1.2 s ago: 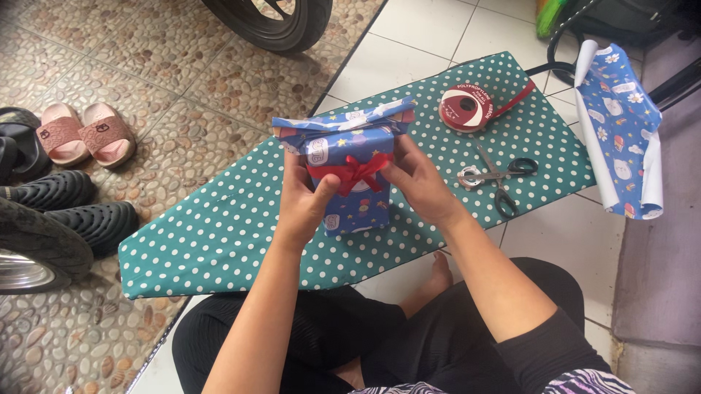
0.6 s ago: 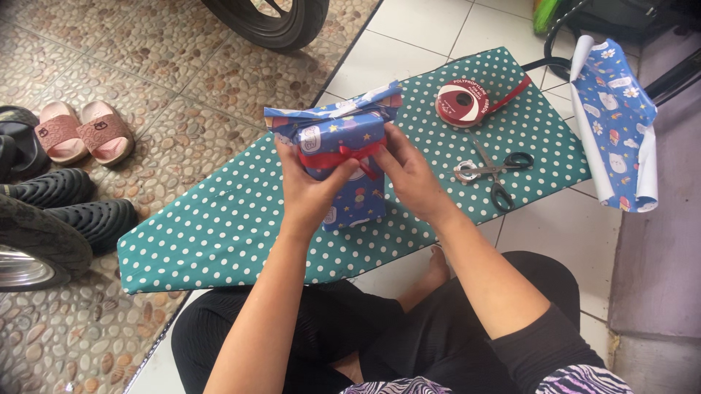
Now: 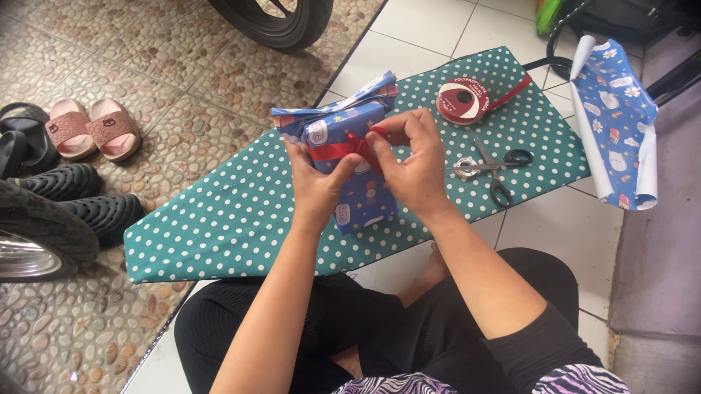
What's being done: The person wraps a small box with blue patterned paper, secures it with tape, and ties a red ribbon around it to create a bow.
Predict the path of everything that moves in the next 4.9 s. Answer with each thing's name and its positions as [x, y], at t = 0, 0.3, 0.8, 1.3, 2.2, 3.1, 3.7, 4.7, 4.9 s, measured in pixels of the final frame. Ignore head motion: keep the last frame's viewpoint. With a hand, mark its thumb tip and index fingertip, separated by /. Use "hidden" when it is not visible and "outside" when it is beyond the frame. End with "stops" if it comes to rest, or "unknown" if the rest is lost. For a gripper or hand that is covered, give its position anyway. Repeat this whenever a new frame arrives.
blue wrapped gift box with red bow: [352, 164] [353, 165] [353, 160] [355, 162] [362, 158] [365, 175] [372, 181] stops
left hand: [357, 155]/[310, 120] [348, 150]/[312, 123] [350, 160]/[283, 106] [360, 200]/[310, 141] [360, 201]/[327, 151] [360, 225]/[327, 174] [355, 223]/[334, 181] [357, 236]/[333, 189] [360, 233]/[335, 188]
right hand: [369, 133]/[378, 127] [382, 140]/[399, 122] [387, 140]/[383, 111] [390, 157]/[383, 124] [393, 163]/[384, 131] [394, 222]/[398, 163] [396, 223]/[406, 174] stops

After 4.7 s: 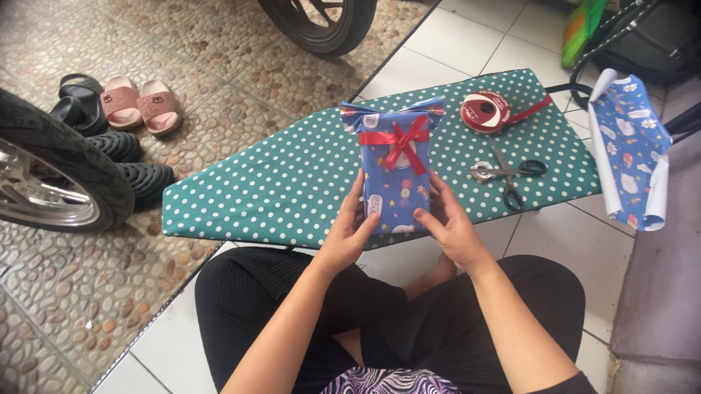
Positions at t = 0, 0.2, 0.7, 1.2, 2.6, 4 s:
blue wrapped gift box with red bow: [394, 170] [394, 172] [395, 171] [394, 172] [388, 139] [394, 169]
left hand: [377, 217]/[360, 172] [380, 214]/[361, 172] [384, 216]/[363, 174] [380, 213]/[363, 177] [374, 194]/[354, 148] [376, 204]/[361, 179]
right hand: [416, 212]/[425, 172] [416, 209]/[423, 171] [422, 204]/[424, 175] [416, 208]/[427, 177] [406, 191]/[419, 154] [441, 196]/[448, 173]

